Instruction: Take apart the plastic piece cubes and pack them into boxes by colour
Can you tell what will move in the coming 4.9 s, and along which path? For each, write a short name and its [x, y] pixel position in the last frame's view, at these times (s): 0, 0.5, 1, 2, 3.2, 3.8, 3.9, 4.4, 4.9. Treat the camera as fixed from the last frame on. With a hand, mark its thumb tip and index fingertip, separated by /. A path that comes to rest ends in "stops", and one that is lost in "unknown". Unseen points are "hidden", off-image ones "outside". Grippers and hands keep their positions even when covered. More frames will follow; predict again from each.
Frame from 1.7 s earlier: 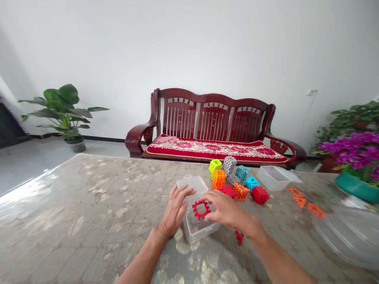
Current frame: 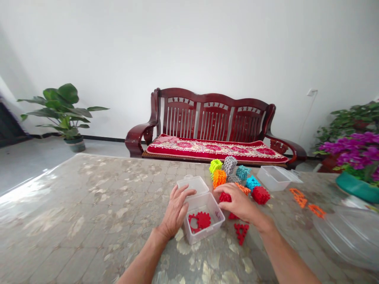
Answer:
red lattice square piece: [225, 196] [229, 193] [225, 194] [202, 219] hidden hidden hidden hidden hidden
red lattice square piece: hidden hidden hidden [229, 193] [203, 217] [203, 217] [203, 217] hidden hidden
solid red square piece: hidden hidden hidden hidden [229, 194] [226, 193] [223, 193] [197, 223] [197, 223]
right hand: [221, 205]/[214, 193] [234, 200]/[225, 187] [228, 201]/[220, 185] [233, 200]/[224, 186] [235, 203]/[225, 188] [230, 198]/[224, 185] [227, 199]/[221, 184] [217, 200]/[210, 190] [231, 203]/[224, 190]

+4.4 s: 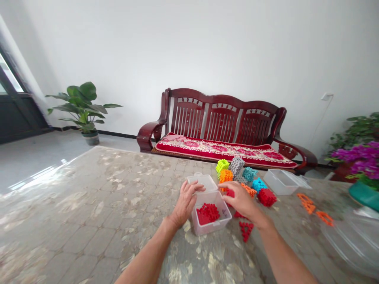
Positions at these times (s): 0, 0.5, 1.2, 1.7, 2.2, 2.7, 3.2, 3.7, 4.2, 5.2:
solid red square piece: hidden [234, 194] [207, 205] [204, 210] [204, 210] hidden hidden hidden hidden hidden
red square piece: hidden hidden hidden [233, 193] [233, 194] [212, 209] [213, 213] [213, 213] hidden hidden
red square piece: hidden hidden hidden hidden hidden hidden [233, 195] [230, 191] [205, 210] [204, 211]
right hand: [224, 197]/[217, 188] [236, 202]/[229, 189] [213, 214]/[202, 197] [231, 195]/[225, 187] [235, 200]/[229, 188] [219, 213]/[210, 197] [240, 201]/[230, 189] [233, 197]/[227, 184] [209, 209]/[200, 200] [237, 202]/[229, 190]

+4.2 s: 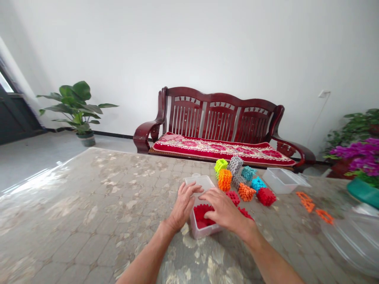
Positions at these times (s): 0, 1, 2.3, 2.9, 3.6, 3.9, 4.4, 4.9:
red square piece: hidden [231, 196] [211, 210] [211, 210] hidden hidden hidden hidden
red lattice square piece: hidden hidden [232, 198] [225, 193] [208, 211] [208, 211] hidden hidden
red lattice square piece: hidden hidden hidden hidden [231, 199] [231, 199] [225, 194] [208, 212]
right hand: [208, 211]/[198, 202] [237, 203]/[228, 191] [239, 206]/[228, 194] [228, 201]/[221, 186] [237, 202]/[228, 190] [238, 206]/[228, 194] [228, 201]/[218, 187] [235, 202]/[225, 192]

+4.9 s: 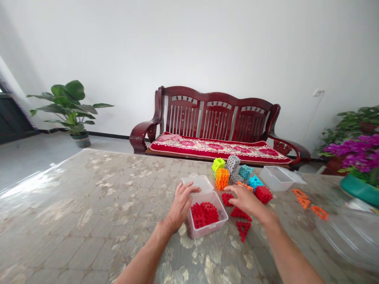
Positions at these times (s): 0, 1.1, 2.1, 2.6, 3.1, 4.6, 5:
solid red square piece: hidden hidden [232, 227] [228, 209] [227, 202] [204, 212] hidden
right hand: [232, 201]/[223, 191] [210, 207]/[202, 196] [234, 205]/[225, 193] [228, 219]/[220, 205] [226, 206]/[223, 191] [252, 221]/[241, 209] [243, 216]/[236, 210]

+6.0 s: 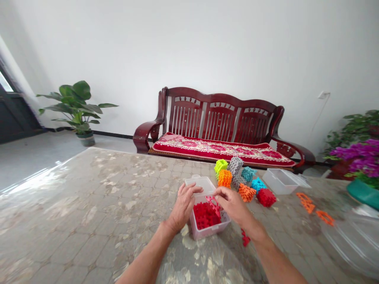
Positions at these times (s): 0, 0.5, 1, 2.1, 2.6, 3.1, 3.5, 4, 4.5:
red triangle piece: [214, 205] [212, 214] [211, 213] hidden hidden hidden hidden hidden hidden
red triangle piece: [243, 216] [243, 216] [243, 216] [208, 217] [207, 215] hidden hidden hidden hidden
red triangle piece: [245, 237] [245, 237] [245, 237] [245, 237] [245, 237] [244, 230] [243, 212] [210, 207] [208, 212]
right hand: [217, 198]/[212, 198] [214, 209]/[207, 213] [237, 201]/[232, 200] [219, 211]/[208, 205] [252, 237]/[238, 222] [251, 237]/[244, 229] [240, 209]/[241, 207] [213, 203]/[214, 201] [215, 205]/[209, 205]

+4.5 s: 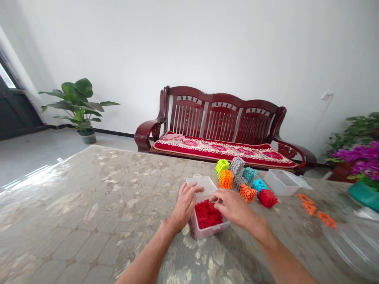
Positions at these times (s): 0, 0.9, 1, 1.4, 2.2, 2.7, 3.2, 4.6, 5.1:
red plastic piece cube: [268, 199] [268, 198] [268, 197] [265, 204] [228, 202] [228, 201] [229, 205] [229, 205] [229, 209]
solid red square piece: hidden hidden hidden hidden hidden hidden [228, 193] [214, 207] [214, 207]
left hand: [193, 198]/[203, 192] [192, 195]/[193, 183] [192, 195]/[193, 183] [192, 196]/[194, 183] stops
right hand: [217, 205]/[211, 205] [260, 199]/[281, 191] [260, 198]/[283, 192] [261, 207]/[276, 199] [224, 206]/[231, 189] [226, 203]/[233, 187] [230, 200]/[232, 182] [235, 198]/[232, 185] [240, 218]/[221, 200]

